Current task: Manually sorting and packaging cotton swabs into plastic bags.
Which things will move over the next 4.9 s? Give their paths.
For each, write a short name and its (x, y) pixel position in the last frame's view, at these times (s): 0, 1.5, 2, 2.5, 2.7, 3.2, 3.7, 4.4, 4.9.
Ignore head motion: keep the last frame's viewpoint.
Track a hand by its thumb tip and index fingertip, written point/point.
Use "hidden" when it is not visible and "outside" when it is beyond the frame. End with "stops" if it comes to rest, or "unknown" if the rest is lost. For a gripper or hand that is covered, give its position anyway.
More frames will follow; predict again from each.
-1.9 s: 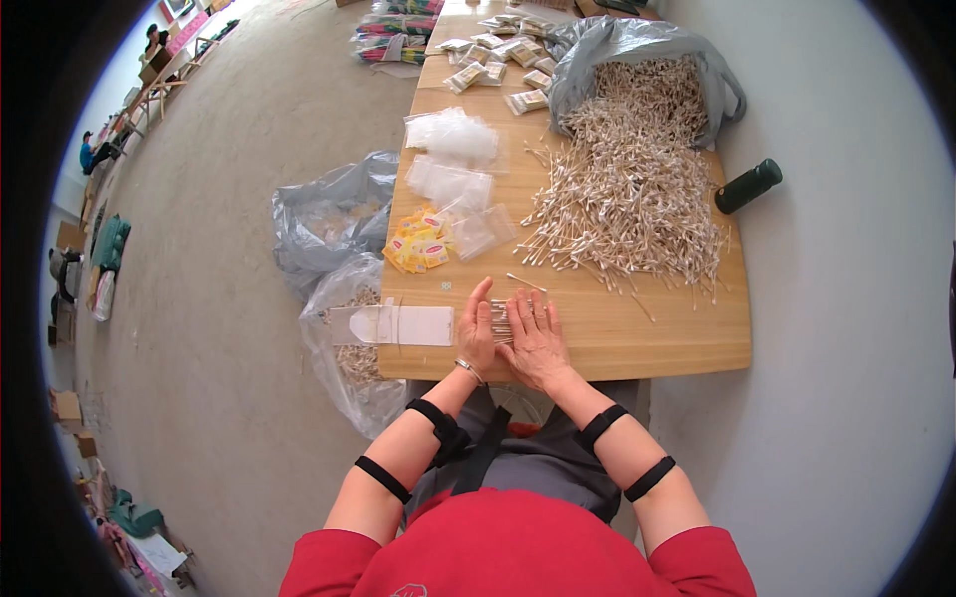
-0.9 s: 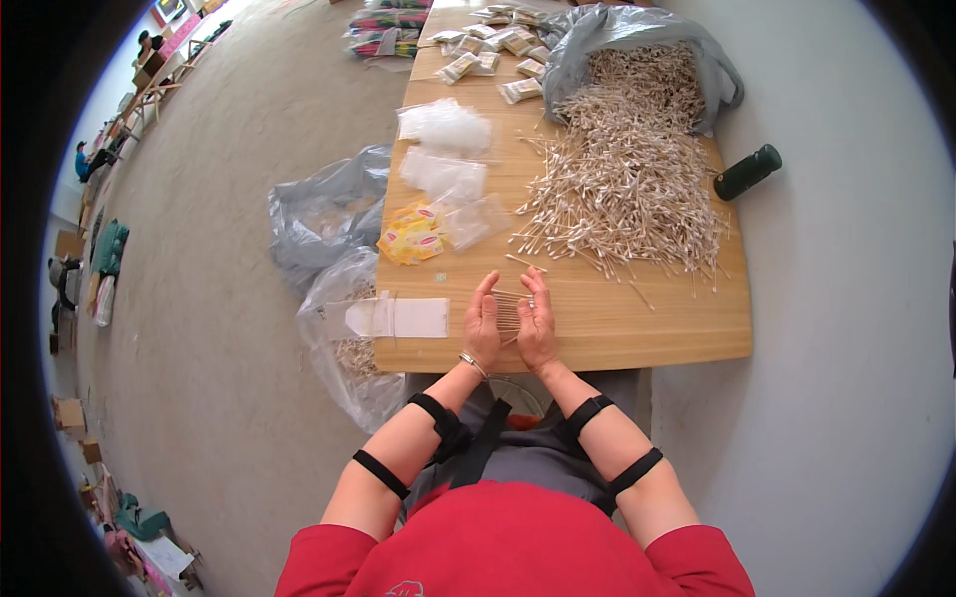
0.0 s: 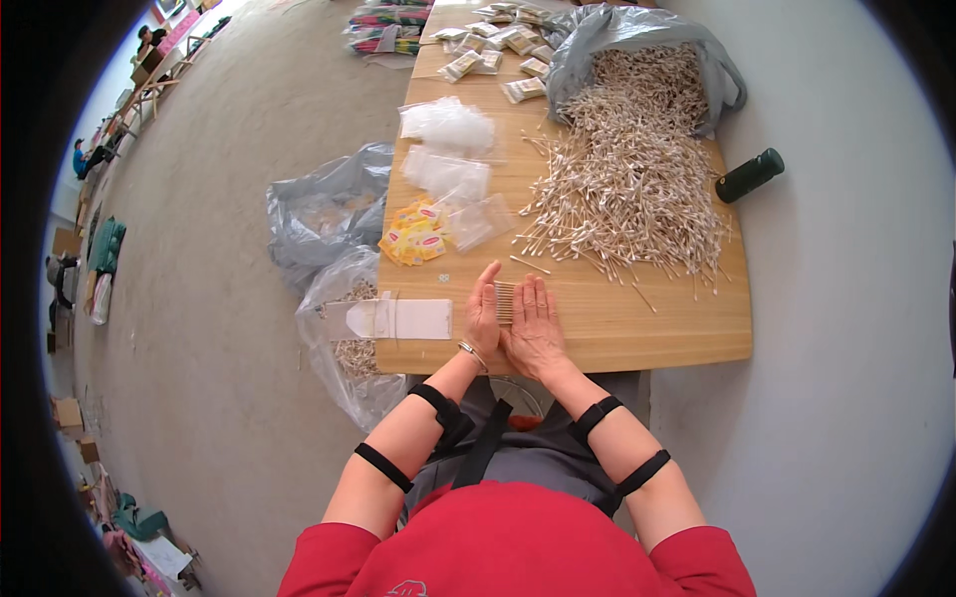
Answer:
single cotton swab: hidden hidden hidden hidden hidden (500, 335) (499, 333) (498, 319) (360, 364)
left hand: (487, 283)/(495, 264) (470, 281)/(483, 261) (471, 282)/(481, 263) (460, 281)/(475, 260) (481, 305)/(473, 279) (489, 366)/(494, 338) (486, 364)/(495, 341) (485, 325)/(487, 317) (350, 371)/(361, 378)
right hand: (496, 331)/(522, 283) (491, 326)/(509, 278) (511, 301)/(520, 266) (489, 343)/(511, 287) (486, 349)/(511, 287) (519, 326)/(524, 298) (514, 330)/(518, 325) (507, 331)/(510, 323) (511, 329)/(513, 306)

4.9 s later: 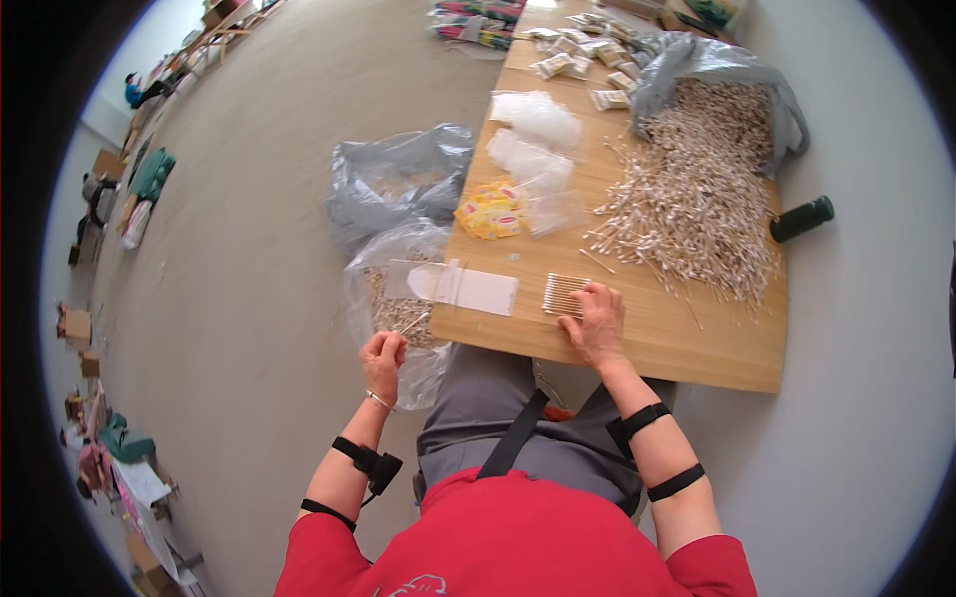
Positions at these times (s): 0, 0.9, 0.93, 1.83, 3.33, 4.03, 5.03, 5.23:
left hand: (398, 330)/(407, 340) (532, 271)/(531, 249) (531, 271)/(531, 250) (540, 270)/(543, 252) (552, 341)/(546, 298) (558, 336)/(548, 291) (547, 315)/(549, 280) (545, 312)/(547, 279)
right hand: (565, 321)/(572, 299) (581, 292)/(585, 270) (582, 291)/(587, 269) (537, 324)/(572, 279) stops

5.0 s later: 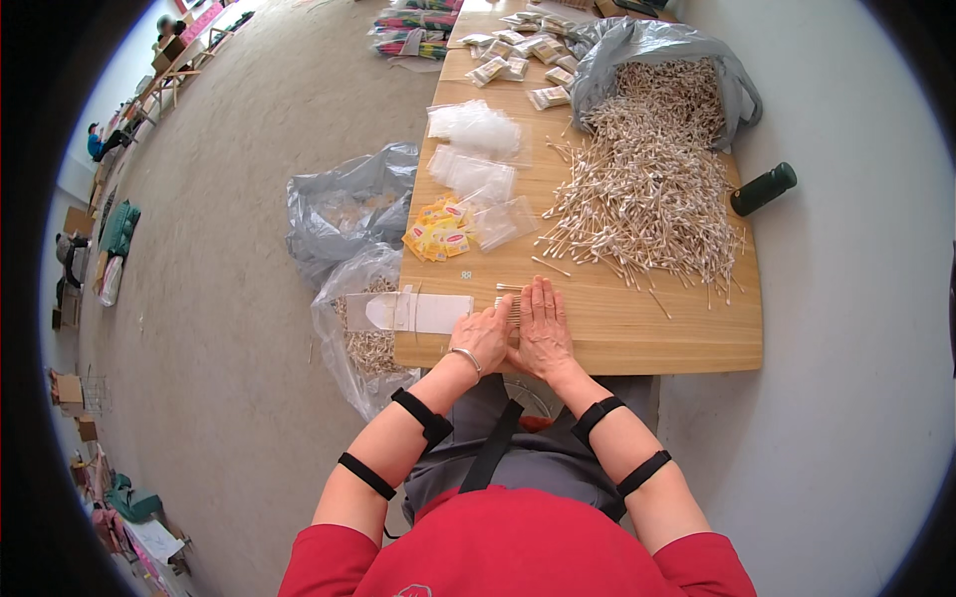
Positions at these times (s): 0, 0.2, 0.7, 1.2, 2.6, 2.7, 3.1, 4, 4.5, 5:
bunch of cotton swabs: (512, 306) (512, 306) (511, 308) (505, 316) (409, 310) (407, 309) (387, 310) stops
yellow paper label: hidden hidden hidden hidden hidden hidden hidden hidden (451, 245) (426, 273)
small clear plastic bag: (370, 312) (370, 312) (370, 312) (370, 312) hidden hidden (383, 312) stops
left hand: (510, 326)/(508, 291) (508, 324)/(506, 289) (504, 289)/(501, 271) (491, 286)/(487, 270) (392, 328)/(396, 285) (395, 329)/(398, 288) (388, 333)/(384, 281) (388, 300)/(392, 304) stops
right hand: (504, 339)/(530, 285) (502, 338)/(529, 285) (494, 342)/(528, 285) (491, 340)/(522, 292) (414, 340)/(435, 290) (410, 341)/(431, 291) (394, 340)/(414, 290) (444, 269)/(441, 243) (461, 254)/(474, 236) (454, 268)/(460, 264)

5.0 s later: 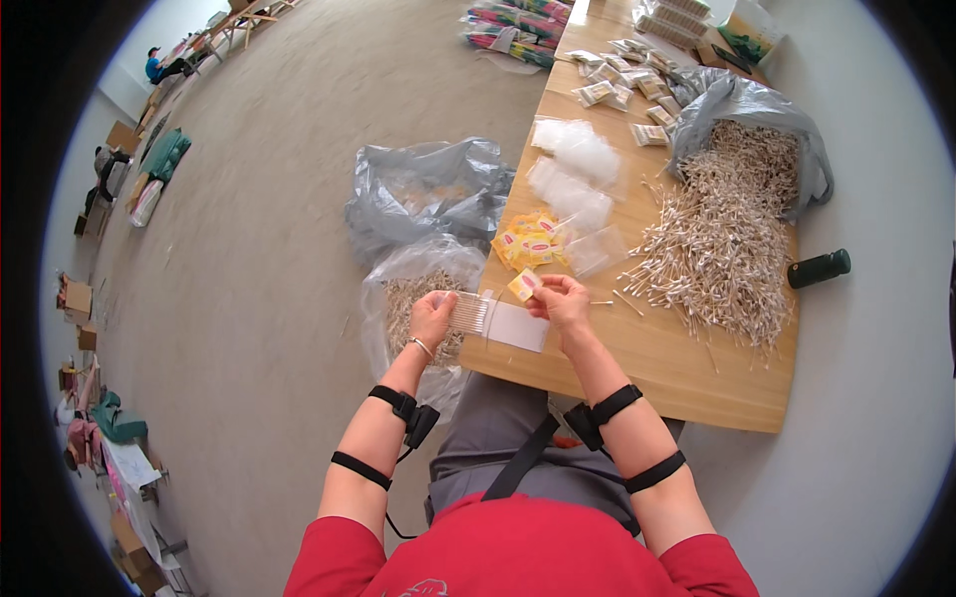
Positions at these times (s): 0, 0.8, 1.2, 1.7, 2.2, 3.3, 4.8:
single cotton swab: (599, 303) (599, 303) (599, 303) (599, 303) (627, 331) hidden hidden
yellow paper label: (524, 285) (476, 313) stops
right hand: (538, 282)/(543, 279) (486, 310)/(486, 320) (477, 314)/(484, 319) (636, 309)/(643, 288) (637, 340)/(653, 330) (642, 339)/(655, 327) (628, 332)/(627, 320)

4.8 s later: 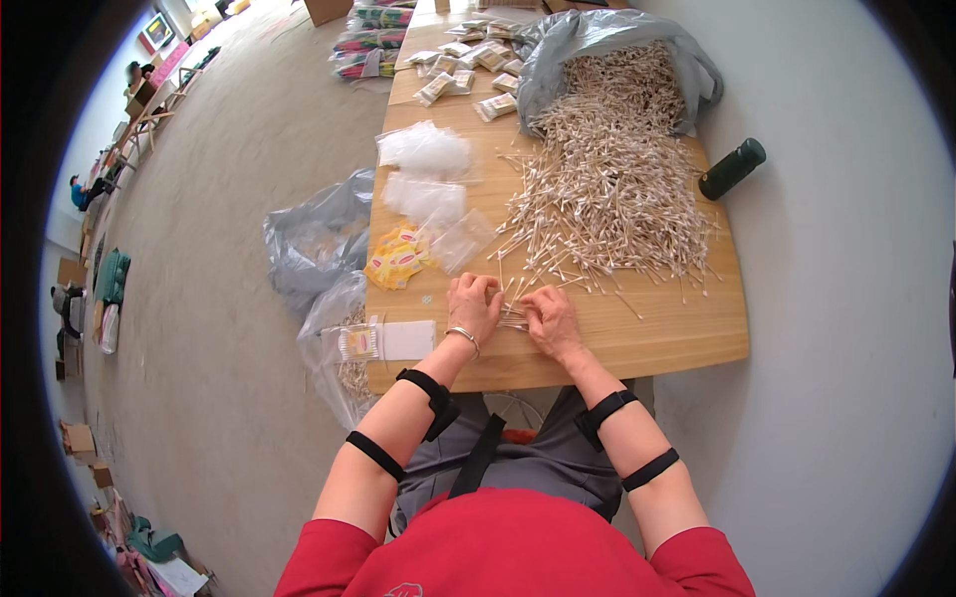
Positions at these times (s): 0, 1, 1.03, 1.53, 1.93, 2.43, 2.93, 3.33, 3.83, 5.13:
bunch of cotton swabs: (512, 313) (527, 320) (526, 320) (526, 317) (524, 319) (518, 317) (499, 306) (495, 316) (500, 313) (487, 321)
left hand: (497, 294)/(493, 285) (511, 297)/(507, 291) (511, 297)/(508, 292) (523, 330)/(522, 304) (514, 335)/(513, 308) (505, 324)/(506, 304) (471, 301)/(472, 281) (468, 301)/(470, 281) (475, 299)/(478, 280) (452, 297)/(464, 280)
right hand: (525, 309)/(519, 299) (550, 289)/(551, 283) (549, 289)/(551, 283) (558, 283)/(561, 279) (565, 329)/(571, 319) (536, 328)/(541, 315) (494, 329)/(518, 277) (490, 339)/(514, 289) (522, 301)/(523, 277) (491, 342)/(497, 292)

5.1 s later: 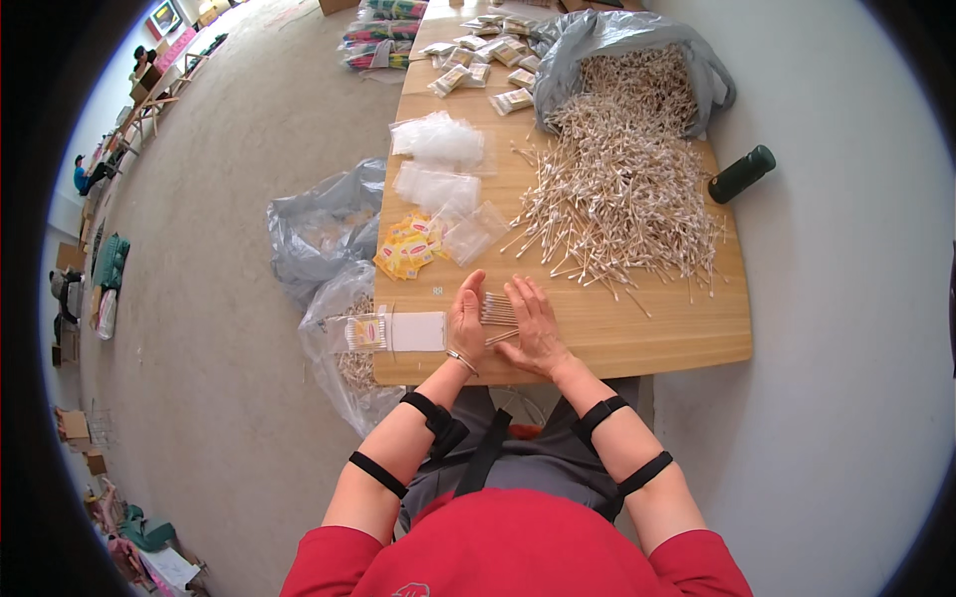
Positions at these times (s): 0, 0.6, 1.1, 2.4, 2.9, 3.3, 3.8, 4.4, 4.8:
left hand: (466, 288)/(478, 271) (471, 292)/(480, 275) (453, 295)/(463, 278) (459, 293)/(471, 275) (491, 371)/(485, 331) (500, 375)/(487, 328) (504, 371)/(486, 321) (505, 359)/(484, 315) (505, 356)/(484, 312)
right hand: (504, 334)/(512, 284) (509, 300)/(512, 277) (483, 343)/(497, 295) (479, 353)/(501, 297) (479, 355)/(502, 295) unknown

